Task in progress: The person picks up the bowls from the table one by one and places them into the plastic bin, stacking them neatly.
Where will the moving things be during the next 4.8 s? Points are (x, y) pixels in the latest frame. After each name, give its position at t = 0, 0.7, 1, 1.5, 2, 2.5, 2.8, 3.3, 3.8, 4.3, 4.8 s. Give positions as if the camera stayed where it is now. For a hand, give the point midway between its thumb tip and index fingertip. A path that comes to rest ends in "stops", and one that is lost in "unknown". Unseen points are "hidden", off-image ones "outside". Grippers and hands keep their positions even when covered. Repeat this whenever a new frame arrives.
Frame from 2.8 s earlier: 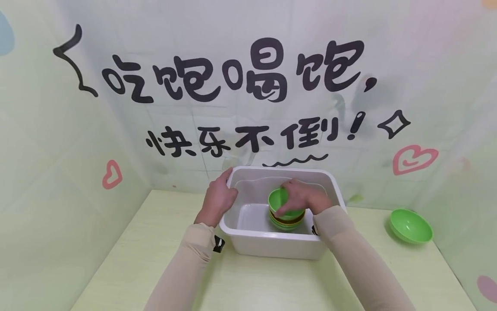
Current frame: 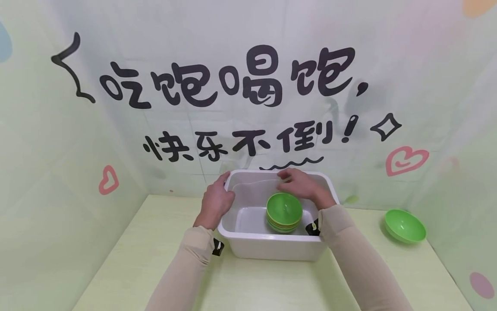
right hand: (270, 180) (282, 165) (302, 159) (331, 160) (355, 169) (368, 175) (376, 181) (383, 192) (388, 201) (391, 212) (391, 218)

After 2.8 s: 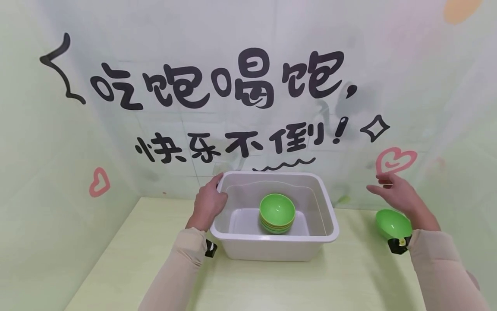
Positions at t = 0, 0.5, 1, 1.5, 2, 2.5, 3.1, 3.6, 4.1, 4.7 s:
green plastic bowl: (394, 225) (394, 225) (394, 225) (393, 225) (391, 225) (389, 227) (387, 228) (390, 228) (390, 215) (387, 203)
right hand: (366, 181) (373, 192) (378, 201) (381, 212) (382, 217) unknown

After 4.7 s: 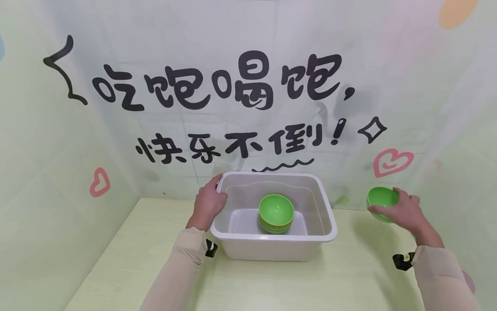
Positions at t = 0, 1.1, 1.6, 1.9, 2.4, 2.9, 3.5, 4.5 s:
green plastic bowl: (384, 203) (357, 181) (344, 174) (338, 167) (325, 165) (303, 170) (286, 177) (272, 190)
right hand: (377, 197) (347, 176) (335, 168) (330, 162) (318, 159) (295, 165) (278, 174) (264, 188)

